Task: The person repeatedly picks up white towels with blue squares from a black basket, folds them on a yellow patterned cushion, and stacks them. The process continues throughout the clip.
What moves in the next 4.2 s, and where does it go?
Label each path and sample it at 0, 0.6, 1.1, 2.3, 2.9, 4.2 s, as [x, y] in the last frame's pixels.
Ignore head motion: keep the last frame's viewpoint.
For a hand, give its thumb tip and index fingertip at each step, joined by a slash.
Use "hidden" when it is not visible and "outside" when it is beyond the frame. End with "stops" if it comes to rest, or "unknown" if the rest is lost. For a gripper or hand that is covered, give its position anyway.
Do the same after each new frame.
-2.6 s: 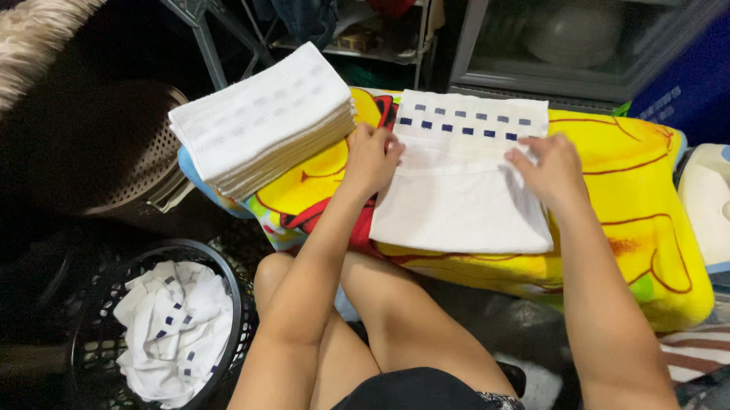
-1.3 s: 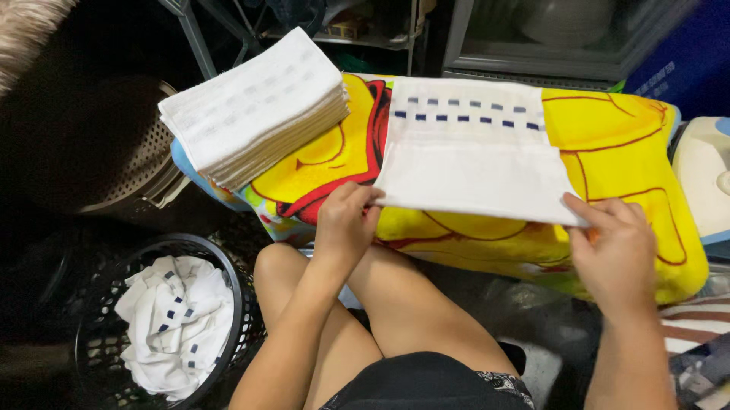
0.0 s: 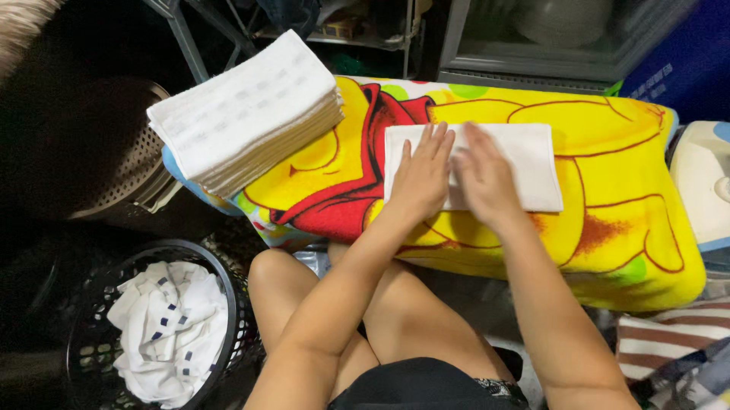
white towel with blue squares: [472, 167] [464, 173] [229, 91] [209, 112] [229, 104] [229, 104]
white towel with blue squares: hidden hidden hidden hidden [141, 329] [403, 154]
left hand: [446, 167]/[448, 133] [400, 180]/[410, 161] [147, 138]/[105, 103] [175, 142]/[149, 118] [124, 343]/[122, 336] [426, 243]/[423, 211]
right hand: [461, 158]/[466, 130] [510, 176]/[510, 154] [301, 56]/[275, 21] [201, 116]/[209, 79] [156, 307]/[136, 292] [525, 111]/[505, 100]

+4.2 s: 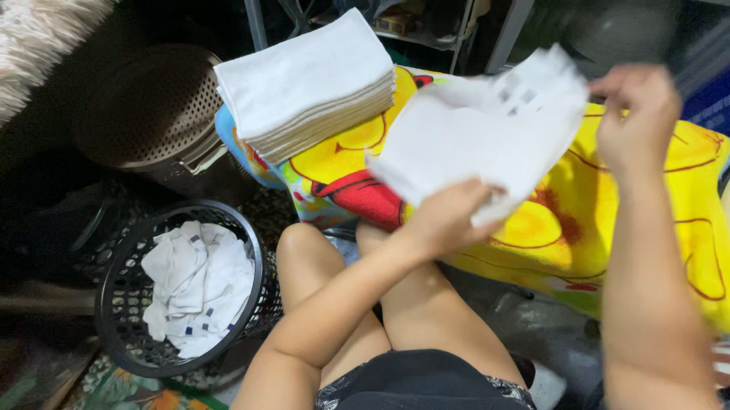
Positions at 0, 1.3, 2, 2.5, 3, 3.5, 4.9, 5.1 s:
white towel with blue squares: [485, 137] [515, 133] [599, 5] [528, 146] [528, 153] [531, 189] [521, 162] [519, 162]
left hand: [502, 220]/[505, 190] [435, 136]/[429, 120] outside [449, 178]/[442, 168] [447, 211]/[448, 190] [442, 220]/[449, 207] [467, 150]/[448, 113] [472, 158]/[471, 132]
right hand: [613, 109]/[595, 96] [611, 156]/[620, 137] outside [603, 203]/[613, 186] [594, 240]/[598, 208] [682, 275]/[663, 247] [559, 157]/[578, 135] [564, 169]/[570, 147]

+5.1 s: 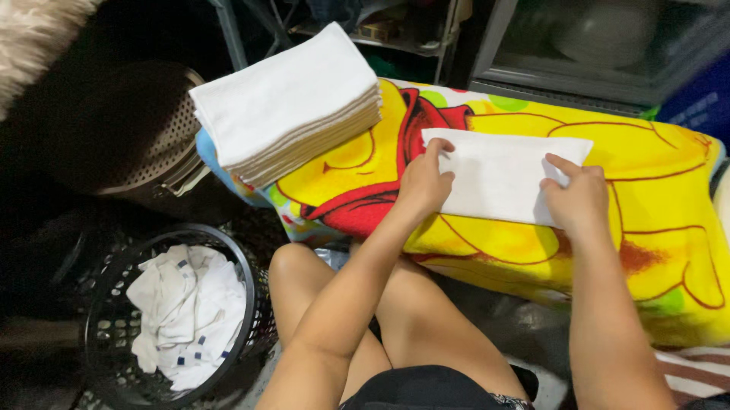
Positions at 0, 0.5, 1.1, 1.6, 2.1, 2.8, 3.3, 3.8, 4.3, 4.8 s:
white towel with blue squares: [502, 177] [292, 80] [264, 103] [273, 103] [276, 92] stops
white towel with blue squares: hidden hidden hidden hidden hidden [161, 297] [144, 296] [297, 267] [474, 123] [557, 51]
left hand: [452, 177]/[450, 150] [221, 118]/[182, 74] [217, 118]/[190, 80] [249, 119]/[235, 95] [177, 273]/[161, 263] [183, 311]/[186, 293] [114, 275]/[118, 250] [208, 236]/[219, 183] [394, 12]/[405, 4] [406, 68]/[396, 73]
right hand: [547, 184]/[552, 160] [365, 61]/[342, 16] [293, 69]/[274, 38] [271, 91]/[283, 60] [209, 231]/[192, 209] [210, 279]/[192, 261] [209, 287]/[191, 232] [427, 214]/[381, 201] unknown

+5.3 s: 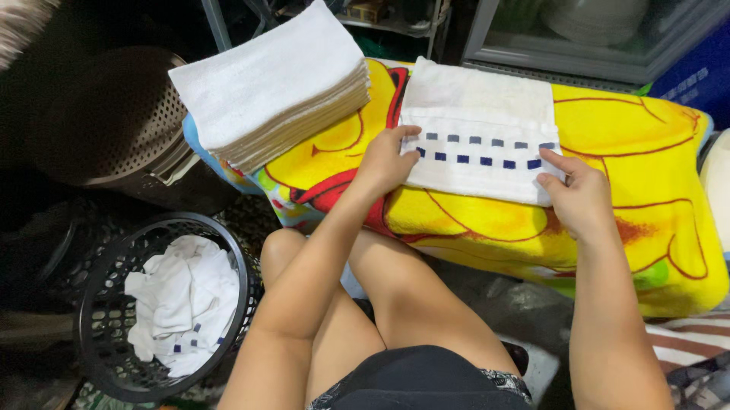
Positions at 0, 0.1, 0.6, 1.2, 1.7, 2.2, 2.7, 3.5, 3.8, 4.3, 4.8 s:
white towel with blue squares: [479, 132] [475, 135] [480, 140] [486, 163] [477, 170] [475, 167] [362, 93] [256, 84] [264, 91] [258, 82] [258, 82]
left hand: [421, 159]/[416, 130] [416, 184]/[411, 152] [394, 190]/[400, 181] [415, 138]/[394, 110] [443, 175]/[447, 140] [419, 170]/[407, 142] [280, 125]/[254, 72] [211, 107]/[193, 71] [227, 115]/[211, 91] [164, 244]/[148, 235] [142, 300]/[140, 295]
right hand: [538, 181]/[542, 157] [531, 202]/[537, 170] [590, 218]/[572, 196] [566, 148]/[584, 121] [481, 160]/[486, 134] [525, 167]/[539, 135] [417, 96]/[398, 51] [223, 77]/[206, 52] [240, 97]/[246, 65] [193, 184]/[178, 156] [178, 279]/[158, 260]

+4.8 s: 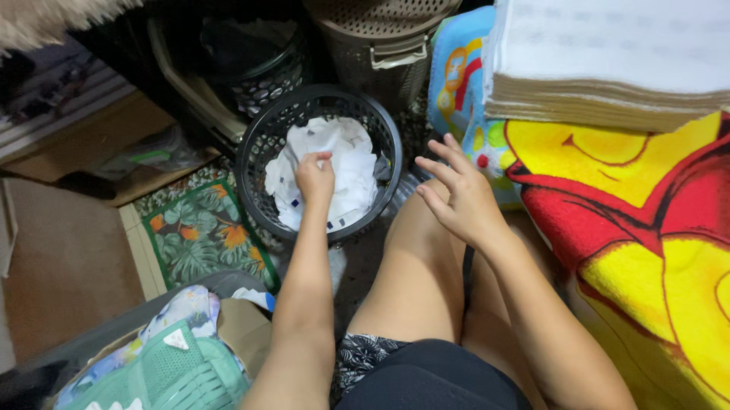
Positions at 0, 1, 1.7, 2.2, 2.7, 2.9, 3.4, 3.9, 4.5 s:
white towel with blue squares: [331, 165] [664, 295] [721, 314] outside outside outside outside outside outside
left hand: [326, 159]/[328, 154] [616, 205]/[581, 215] [666, 174]/[724, 180] outside outside outside outside outside outside
right hand: [420, 191]/[419, 161] outside outside outside outside outside outside outside outside

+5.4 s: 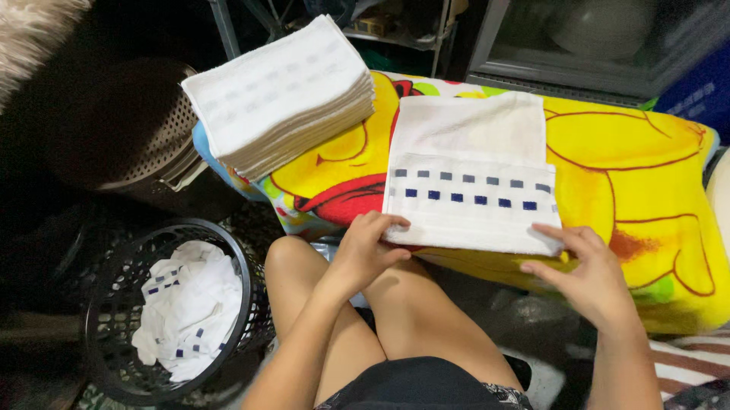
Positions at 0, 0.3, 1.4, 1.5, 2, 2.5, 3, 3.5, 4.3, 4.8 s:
white towel with blue squares: [471, 173] [471, 163] [480, 166] [481, 162] [486, 158] [470, 164] [339, 107] [249, 88] [245, 89] [202, 112]
left hand: [406, 255]/[404, 222] [389, 233]/[391, 210] [419, 172]/[410, 131] [417, 173]/[407, 128] [466, 180]/[471, 142] [417, 175]/[413, 152] [282, 138]/[254, 88] [216, 131]/[186, 104] [261, 107]/[233, 78] [183, 264]/[162, 256]
right hand: [528, 271]/[539, 228] [547, 246]/[544, 214] [543, 168]/[550, 130] [547, 167]/[553, 130] [435, 142]/[449, 114] [514, 171]/[526, 143] [424, 98]/[402, 58] [328, 62]/[304, 38] [247, 91]/[263, 45] [178, 239]/[157, 212]

